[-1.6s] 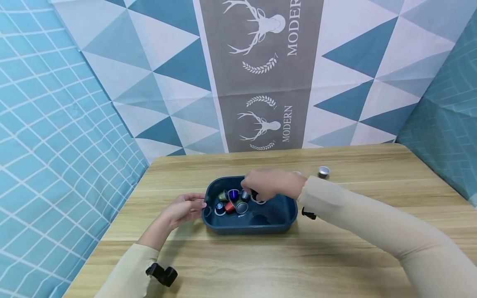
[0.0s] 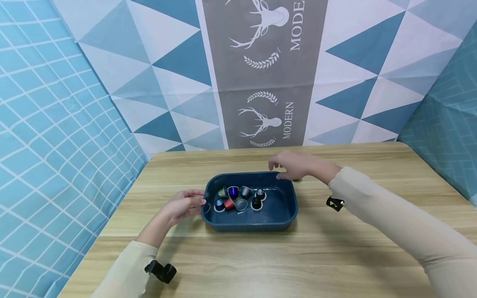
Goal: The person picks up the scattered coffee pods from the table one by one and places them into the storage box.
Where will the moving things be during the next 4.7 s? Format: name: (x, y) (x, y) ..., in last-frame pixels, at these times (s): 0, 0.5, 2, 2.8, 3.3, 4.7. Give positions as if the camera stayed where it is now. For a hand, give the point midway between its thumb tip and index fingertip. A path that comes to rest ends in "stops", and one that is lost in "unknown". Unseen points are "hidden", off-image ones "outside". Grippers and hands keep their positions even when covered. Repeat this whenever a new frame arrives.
right hand: (271, 176) (281, 170) (289, 174) (291, 177) (296, 178) (285, 177)

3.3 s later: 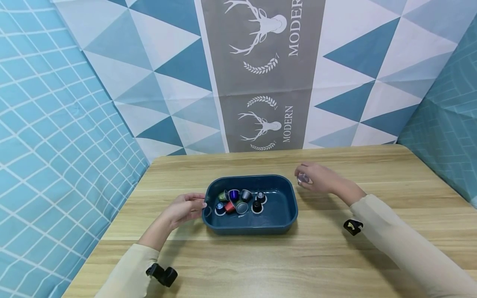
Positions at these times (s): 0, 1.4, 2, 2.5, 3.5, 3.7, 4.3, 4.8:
silver coffee pod: (303, 178) (292, 177) (278, 186) (267, 187) (251, 197) stops
right hand: (295, 181) (284, 180) (272, 191) (263, 190) (245, 190) (253, 188) (274, 182) (285, 178)

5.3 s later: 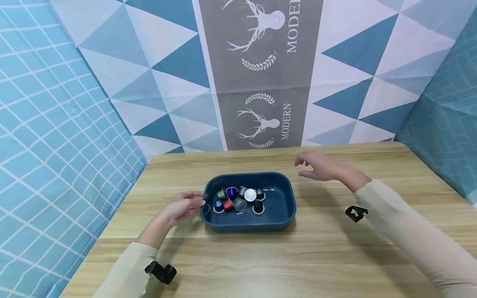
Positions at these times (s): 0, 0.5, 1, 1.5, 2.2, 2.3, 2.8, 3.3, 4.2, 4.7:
silver coffee pod: (323, 169) (323, 169) (323, 169) (320, 168) (321, 167) (321, 167) (322, 170) (319, 171) (312, 172) (309, 171)
right hand: (294, 172) (307, 167) (312, 166) (314, 166) (315, 169) (316, 169) (315, 173) (313, 174) (306, 175) (302, 174)

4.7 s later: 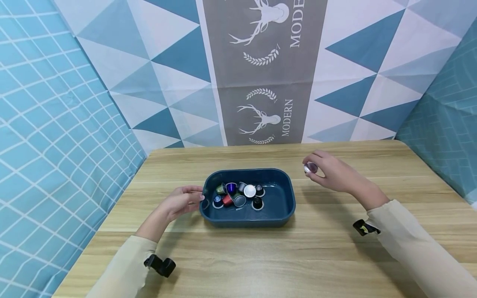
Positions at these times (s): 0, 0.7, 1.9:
silver coffee pod: (311, 168) (297, 166) (255, 167)
right hand: (303, 171) (290, 171) (248, 173)

